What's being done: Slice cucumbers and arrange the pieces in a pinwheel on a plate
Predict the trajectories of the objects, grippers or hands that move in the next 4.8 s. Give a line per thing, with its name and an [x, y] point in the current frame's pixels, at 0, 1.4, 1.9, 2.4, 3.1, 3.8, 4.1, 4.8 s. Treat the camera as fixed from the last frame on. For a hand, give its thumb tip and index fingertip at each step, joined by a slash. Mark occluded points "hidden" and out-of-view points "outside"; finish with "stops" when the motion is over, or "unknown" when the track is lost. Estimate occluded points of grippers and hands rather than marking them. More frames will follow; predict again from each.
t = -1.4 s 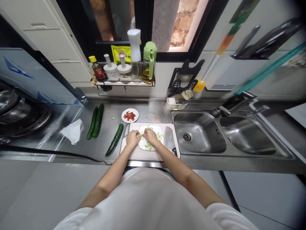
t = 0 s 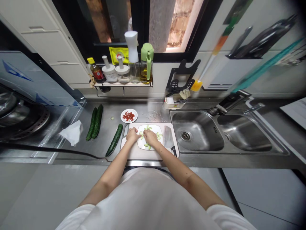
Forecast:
left hand: [141, 135]/[137, 132] [130, 131]/[128, 131] unknown
right hand: [144, 134]/[144, 134] [159, 139]/[158, 140] [162, 139]/[160, 141] [161, 140]/[160, 142] [163, 141]/[162, 143] [164, 141]/[162, 143] [164, 141]/[162, 143] [159, 137]/[158, 138]

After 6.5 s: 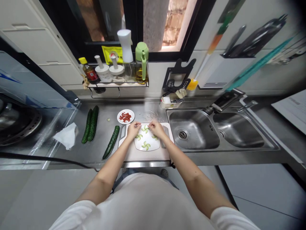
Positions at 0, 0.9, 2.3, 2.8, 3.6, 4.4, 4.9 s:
left hand: [140, 125]/[140, 124] [144, 128]/[143, 127] [144, 128]/[144, 128] [141, 129]/[142, 128] [127, 121]/[127, 121] [127, 119]/[127, 119] [130, 118]/[129, 118]
right hand: [150, 126]/[149, 127] [147, 128]/[147, 129] [147, 128]/[147, 129] [151, 128]/[150, 129] [153, 138]/[152, 139] [156, 140]/[156, 142] [154, 139]/[154, 141]

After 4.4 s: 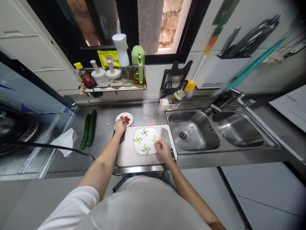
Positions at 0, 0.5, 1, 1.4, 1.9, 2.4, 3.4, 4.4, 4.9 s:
small red chili piece: hidden [125, 123] [146, 132] [151, 134] [152, 136] [153, 137] [154, 139] stops
left hand: [125, 122]/[125, 122] [128, 122]/[128, 122] [146, 132]/[147, 131] [149, 135]/[151, 134] [148, 134]/[149, 132] [151, 136]/[151, 138] [151, 138]/[151, 138] [154, 138]/[153, 139] [154, 138]/[152, 138]
right hand: [156, 143]/[156, 145] [154, 143]/[154, 145] [152, 134]/[151, 136] [151, 134]/[152, 137] [152, 134]/[153, 136] [155, 136]/[154, 137] [157, 138]/[156, 139] stops

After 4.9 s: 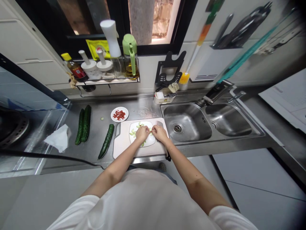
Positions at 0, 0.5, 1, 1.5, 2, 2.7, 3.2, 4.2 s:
left hand: [149, 131]/[148, 131] [150, 131]/[148, 131] [147, 130]/[147, 128] [134, 125]/[134, 124] [115, 118]/[116, 116] [117, 117]/[117, 116] [116, 117]/[117, 117] [130, 121]/[131, 122]
right hand: [153, 130]/[152, 130] [152, 131]/[152, 130] [154, 128]/[153, 128] [152, 131]/[152, 131] [153, 133]/[153, 134] [151, 136]/[151, 137] [152, 137]/[152, 138] [147, 132]/[146, 133]

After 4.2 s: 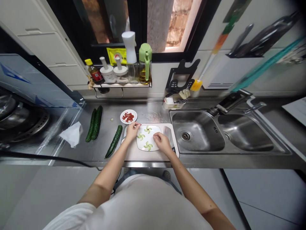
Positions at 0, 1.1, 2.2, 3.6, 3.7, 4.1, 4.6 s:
small red chili piece: [141, 125] [148, 136] [148, 144] stops
left hand: [139, 124]/[140, 125] [145, 137]/[147, 137] [147, 144]/[147, 144] stops
right hand: [154, 137]/[154, 137] [150, 137]/[149, 138] [150, 143]/[150, 145] stops

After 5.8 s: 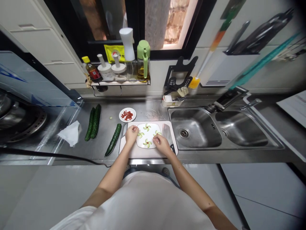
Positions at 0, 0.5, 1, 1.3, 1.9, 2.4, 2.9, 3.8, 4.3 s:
left hand: [137, 129]/[137, 128] [122, 119]/[123, 118] [125, 117]/[125, 118] [127, 118]/[125, 119] [124, 118]/[124, 118] [127, 119]/[126, 118] [126, 117]/[126, 118] [125, 117]/[125, 118] [131, 120]/[131, 120]
right hand: [154, 139]/[153, 139] [156, 138]/[155, 139] [157, 138]/[156, 138] [157, 138]/[156, 138] [156, 138]/[156, 138] [157, 138]/[156, 138] [156, 139]/[155, 139] [149, 142]/[148, 143] [148, 140]/[147, 140]

